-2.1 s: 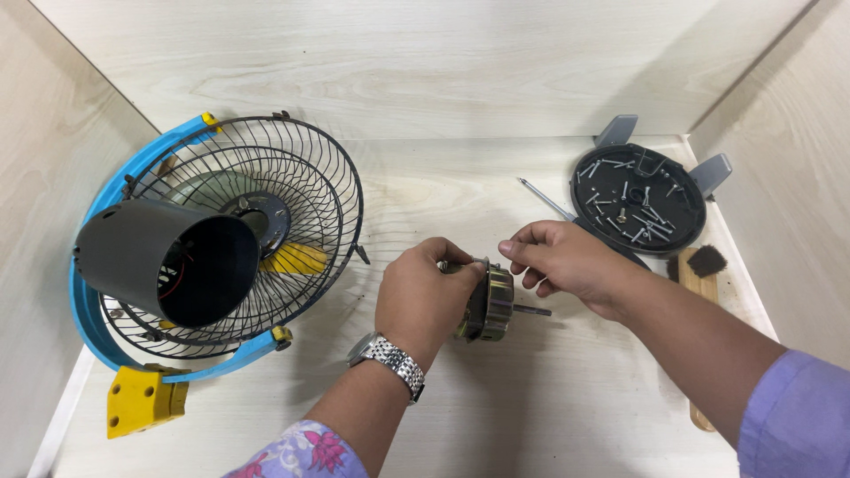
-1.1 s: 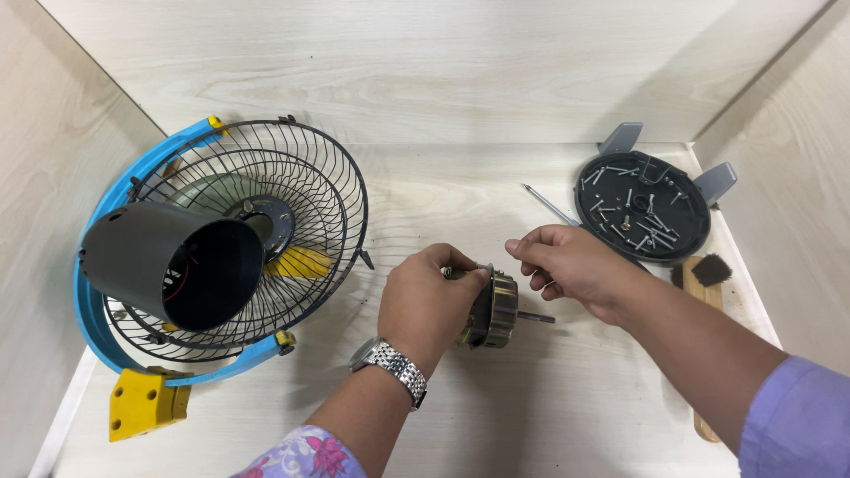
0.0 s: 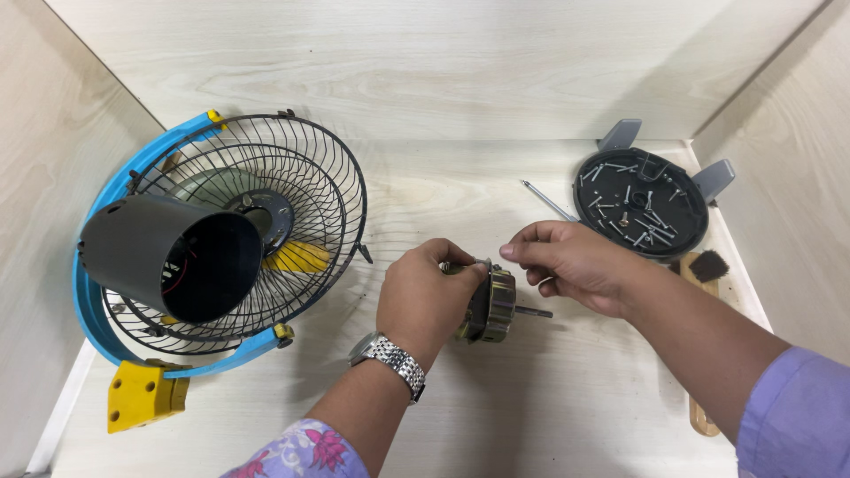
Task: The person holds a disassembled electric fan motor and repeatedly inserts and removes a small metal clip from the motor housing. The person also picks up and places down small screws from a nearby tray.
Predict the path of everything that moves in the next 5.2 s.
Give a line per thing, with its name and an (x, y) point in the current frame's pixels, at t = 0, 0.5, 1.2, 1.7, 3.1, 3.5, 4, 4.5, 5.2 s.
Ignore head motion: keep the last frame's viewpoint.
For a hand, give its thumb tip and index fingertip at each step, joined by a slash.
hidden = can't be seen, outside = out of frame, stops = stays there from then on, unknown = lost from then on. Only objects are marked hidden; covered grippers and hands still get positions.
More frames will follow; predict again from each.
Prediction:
right hand: (501, 250)/(507, 256) (502, 250)/(509, 262) (501, 236)/(509, 254) (501, 261)/(505, 265) (495, 258)/(502, 264) (497, 254)/(501, 267) (499, 257)/(499, 270) stops

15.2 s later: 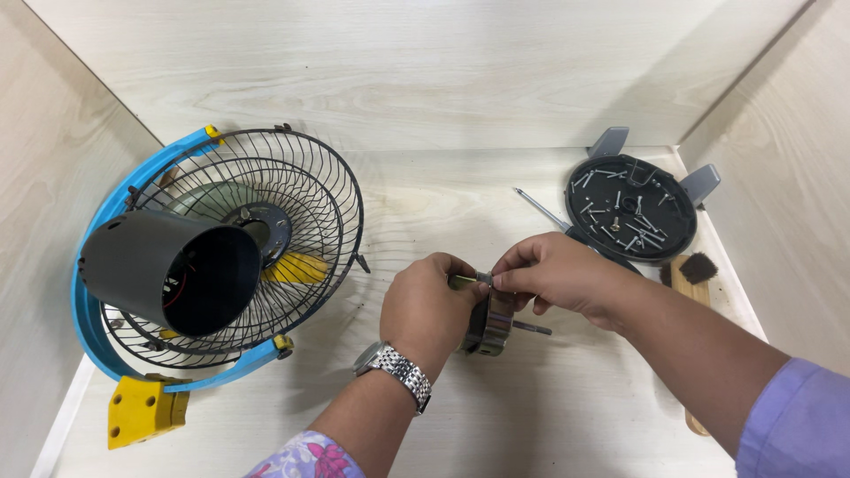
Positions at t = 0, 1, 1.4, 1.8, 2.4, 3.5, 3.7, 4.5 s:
brass-colored fan motor: (489, 320) (489, 317) (484, 311) (489, 303) (494, 258) (480, 290) (478, 291) (481, 298)
left hand: (483, 288)/(468, 282) (484, 286)/(451, 263) (478, 279)/(435, 273) (472, 255)/(462, 274) (471, 214)/(447, 247) (460, 240)/(471, 287) (500, 268)/(471, 296) (489, 272)/(460, 334)
right hand: (492, 278)/(496, 286) (499, 279)/(494, 288) (506, 272)/(497, 280) (515, 301)/(500, 265) (542, 232)/(504, 231) (484, 248)/(497, 270) (485, 253)/(496, 277) (515, 245)/(505, 254)

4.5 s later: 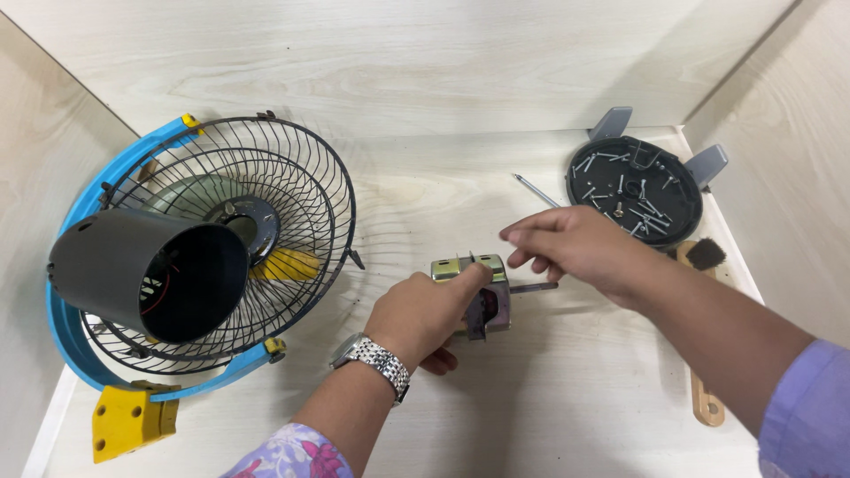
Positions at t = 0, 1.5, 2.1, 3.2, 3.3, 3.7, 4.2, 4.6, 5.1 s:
long silver screw: hidden hidden (514, 236) (496, 283) (495, 280) (493, 277) (486, 273) stops
left hand: (485, 265)/(457, 329) (465, 250)/(433, 298) (469, 261)/(423, 296) (461, 289)/(456, 284) (458, 290)/(460, 285) (457, 288)/(462, 280) (459, 285)/(464, 279) (460, 282)/(453, 269) (488, 285)/(463, 269)
right hand: (513, 235)/(504, 244) (610, 185)/(613, 180) (528, 247)/(528, 241) (510, 286)/(513, 284) (510, 284)/(513, 282) (507, 274)/(510, 274) (493, 273)/(495, 270) (489, 273)/(479, 248) (523, 258)/(495, 237)

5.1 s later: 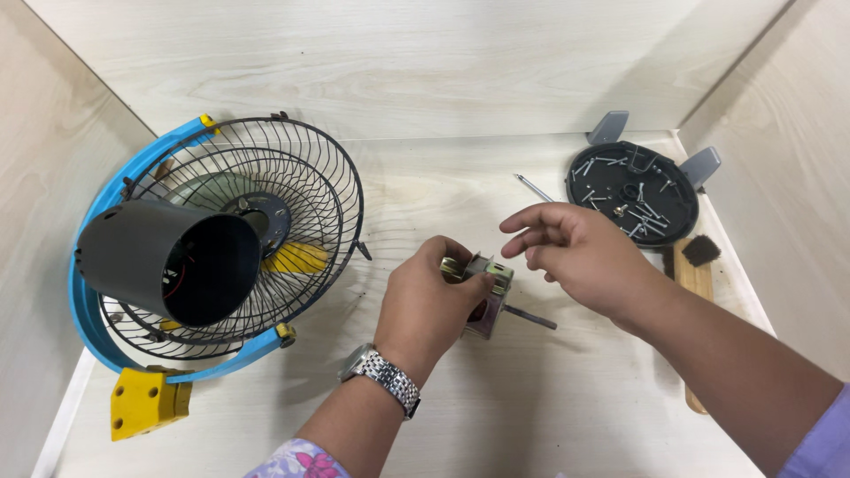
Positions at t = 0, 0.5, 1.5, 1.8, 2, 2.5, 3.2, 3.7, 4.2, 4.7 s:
left hand: (491, 276)/(468, 263) (486, 276)/(466, 253) (470, 279)/(462, 273) stops
right hand: (525, 251)/(498, 232) (511, 277)/(507, 267) (624, 222)/(633, 217) (609, 215)/(623, 213) (533, 229)/(532, 238) (500, 260)/(501, 267) (501, 267)/(508, 269) (500, 266)/(509, 263) (498, 271)/(500, 262) (509, 259)/(508, 250)

